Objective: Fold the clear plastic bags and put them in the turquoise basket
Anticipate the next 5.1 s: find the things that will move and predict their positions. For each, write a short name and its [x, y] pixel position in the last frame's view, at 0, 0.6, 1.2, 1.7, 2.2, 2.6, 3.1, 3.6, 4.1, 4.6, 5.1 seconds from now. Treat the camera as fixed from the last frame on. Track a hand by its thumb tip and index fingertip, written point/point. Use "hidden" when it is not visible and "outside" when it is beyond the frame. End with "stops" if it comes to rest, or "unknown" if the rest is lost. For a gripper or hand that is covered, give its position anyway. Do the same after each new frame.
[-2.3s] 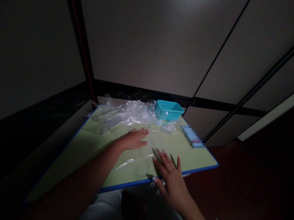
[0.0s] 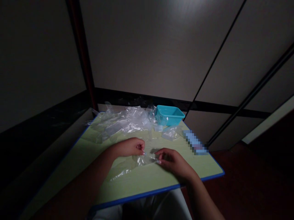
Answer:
left hand: [145, 155]/[142, 154] [143, 154]/[140, 153] [145, 153]/[138, 155] [144, 154]/[138, 155] [144, 156]/[139, 155] [146, 155]/[140, 152] [152, 164]/[156, 144] [146, 163]/[148, 139] [148, 160]/[153, 144] [147, 163]/[153, 145] [147, 164]/[153, 145]
right hand: [159, 162]/[156, 156] [164, 155]/[167, 158] [164, 155]/[167, 159] [164, 157]/[166, 158] [165, 156]/[168, 160] [164, 157]/[168, 160] [164, 156]/[168, 158] [150, 180]/[152, 157] [147, 178]/[152, 157] [145, 180]/[154, 157] [145, 174]/[150, 154]

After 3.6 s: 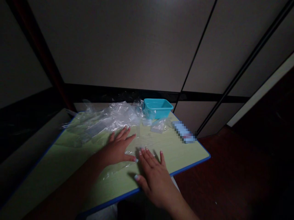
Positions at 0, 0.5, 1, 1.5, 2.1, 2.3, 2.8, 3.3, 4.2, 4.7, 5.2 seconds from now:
left hand: [135, 160]/[136, 136] [136, 157]/[141, 140] [135, 159]/[141, 140] [136, 161]/[141, 140] [135, 149]/[137, 136] [136, 150]/[139, 137] [137, 160]/[143, 143] [138, 160]/[142, 143] [141, 160]/[144, 142] unknown
right hand: [137, 178]/[138, 153] [134, 176]/[139, 153] [132, 179]/[142, 153] [131, 173]/[137, 150] [138, 175]/[141, 152] [138, 175]/[142, 152] [147, 172]/[150, 151] [138, 172]/[142, 150] [143, 173]/[148, 150] [144, 172]/[153, 148] [133, 177]/[138, 154]

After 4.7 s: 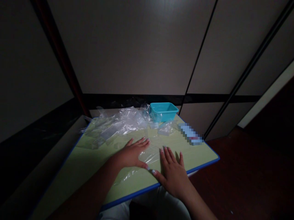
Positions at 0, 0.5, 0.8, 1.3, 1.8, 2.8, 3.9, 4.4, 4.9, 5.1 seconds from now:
right hand: [154, 172]/[161, 150] [145, 176]/[148, 155] [157, 165]/[158, 150] [157, 165]/[162, 148] [161, 172]/[166, 152] [152, 135]/[150, 132] [151, 142]/[144, 142] [149, 143]/[145, 143] [147, 145]/[140, 137] [148, 149]/[140, 140]

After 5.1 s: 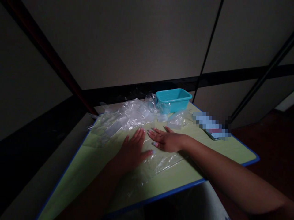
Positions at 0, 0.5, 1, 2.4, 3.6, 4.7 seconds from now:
clear plastic bag: [148, 160] [153, 156] [153, 156] [147, 159] [145, 160] [142, 153]
left hand: [152, 152]/[146, 133] [153, 151]/[153, 134] [145, 138]/[144, 125] [136, 129]/[135, 136] [148, 137]/[145, 144] [147, 168]/[149, 151]
right hand: [155, 146]/[146, 135] [165, 121]/[159, 113] [169, 120]/[161, 116] [151, 146]/[149, 148] [167, 212]/[148, 172] [157, 162]/[153, 167]

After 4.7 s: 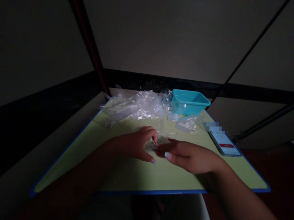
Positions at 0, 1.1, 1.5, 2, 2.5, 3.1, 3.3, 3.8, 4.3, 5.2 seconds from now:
clear plastic bag: [150, 145] [155, 145] [155, 141] [154, 137] [153, 138] [153, 136] stops
left hand: [151, 161]/[155, 145] [152, 143]/[151, 142] [149, 140]/[148, 141] [147, 135]/[142, 136] [146, 134]/[142, 136] [145, 132]/[143, 134] [144, 131]/[143, 133] [145, 128]/[144, 131] [145, 129]/[144, 133] [155, 144]/[164, 136]
right hand: [165, 159]/[158, 162] [169, 139]/[157, 148] [169, 138]/[158, 141] [170, 136]/[166, 130] [170, 137]/[168, 135] [169, 135]/[170, 136] [169, 136]/[170, 136] [171, 132]/[171, 133] stops

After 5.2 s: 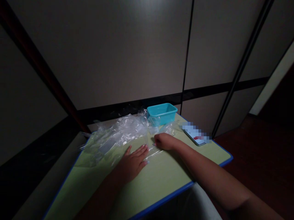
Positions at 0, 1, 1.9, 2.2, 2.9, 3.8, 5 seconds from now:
left hand: [145, 162]/[151, 151] [147, 165]/[153, 154] [148, 167]/[154, 156] [148, 167]/[155, 155] [149, 168]/[154, 156] [150, 169]/[154, 156] [133, 150]/[134, 150]
right hand: [156, 145]/[157, 144] [157, 139]/[159, 139] [158, 142]/[159, 142] [157, 142]/[159, 142] [156, 139]/[158, 144] [156, 138]/[158, 139] [155, 141]/[156, 142]

